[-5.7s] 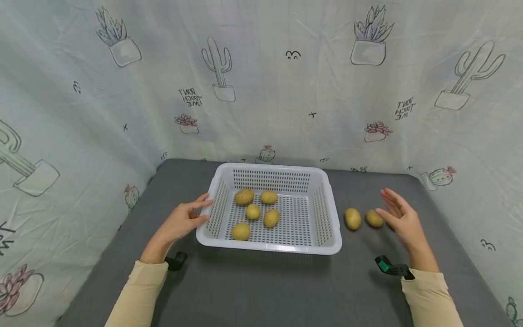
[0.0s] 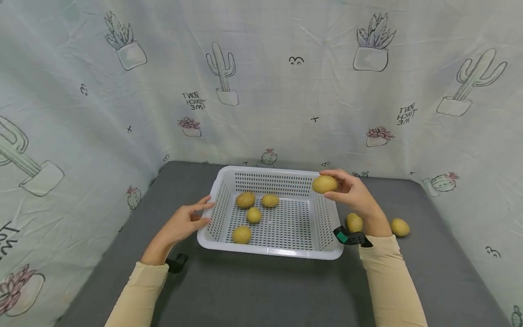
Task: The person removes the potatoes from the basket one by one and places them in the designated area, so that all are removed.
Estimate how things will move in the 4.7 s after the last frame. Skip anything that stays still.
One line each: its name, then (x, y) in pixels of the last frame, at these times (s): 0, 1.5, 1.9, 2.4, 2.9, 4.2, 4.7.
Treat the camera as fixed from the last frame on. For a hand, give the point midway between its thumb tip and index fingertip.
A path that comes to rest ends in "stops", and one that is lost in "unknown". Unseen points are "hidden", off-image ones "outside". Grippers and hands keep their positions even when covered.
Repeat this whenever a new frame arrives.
oblong yellow potato: (325, 184) (421, 220) (424, 226) stops
right hand: (321, 185) (421, 217) (423, 223) (424, 225) (424, 225) (426, 209) (380, 180)

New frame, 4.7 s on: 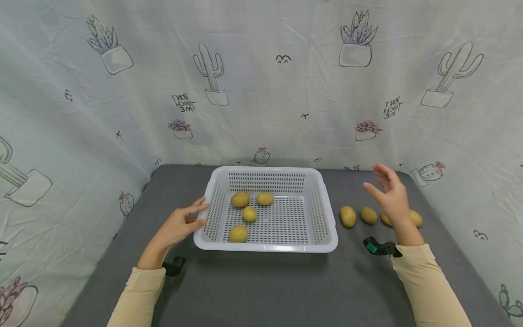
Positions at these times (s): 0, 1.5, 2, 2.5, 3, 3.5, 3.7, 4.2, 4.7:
oval yellow potato: (265, 199) (265, 199) (265, 199) (265, 199) (265, 201) (263, 194) (264, 189) (269, 178) (279, 174)
right hand: (370, 173) (261, 191) (260, 195) (260, 200) (260, 202) (258, 195) (259, 191) (263, 179) (273, 174)

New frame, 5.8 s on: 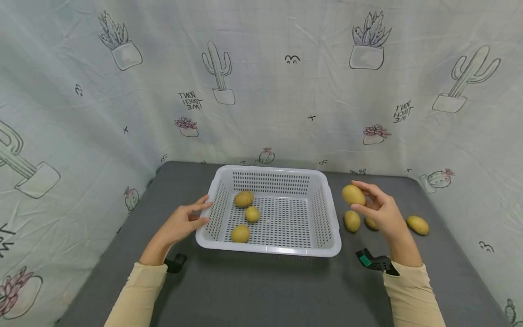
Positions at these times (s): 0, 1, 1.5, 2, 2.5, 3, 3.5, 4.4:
oval yellow potato: (354, 195) (356, 236) (355, 242) stops
right hand: (351, 195) (354, 236) (351, 242) (354, 242) (360, 242) (366, 237) (365, 231) (311, 181)

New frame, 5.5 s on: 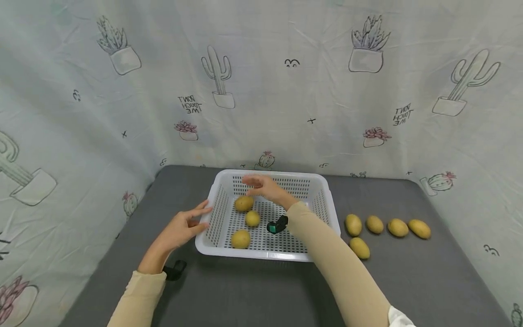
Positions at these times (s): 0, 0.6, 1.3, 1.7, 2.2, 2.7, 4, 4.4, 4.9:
large brownish-yellow potato: (244, 203) (243, 204) (243, 204) (243, 203) (244, 194) (248, 187) (348, 198) (370, 220) (383, 240)
right hand: (241, 187) (239, 201) (239, 204) (238, 203) (239, 196) (244, 187) (347, 198) (369, 220) (381, 238)

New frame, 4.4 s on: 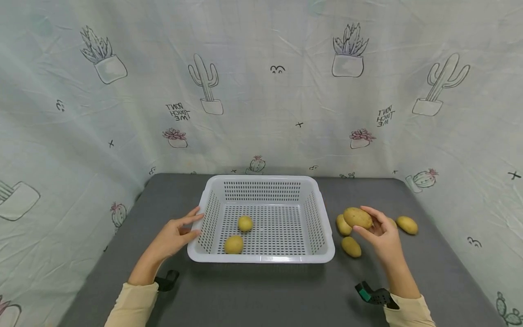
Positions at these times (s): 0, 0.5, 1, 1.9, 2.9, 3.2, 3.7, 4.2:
large brownish-yellow potato: (358, 218) (371, 237) (372, 244) (373, 245) hidden hidden (375, 248) (375, 248)
right hand: (357, 218) (370, 235) (371, 241) (375, 241) (361, 225) (341, 207) (290, 180) (252, 175)

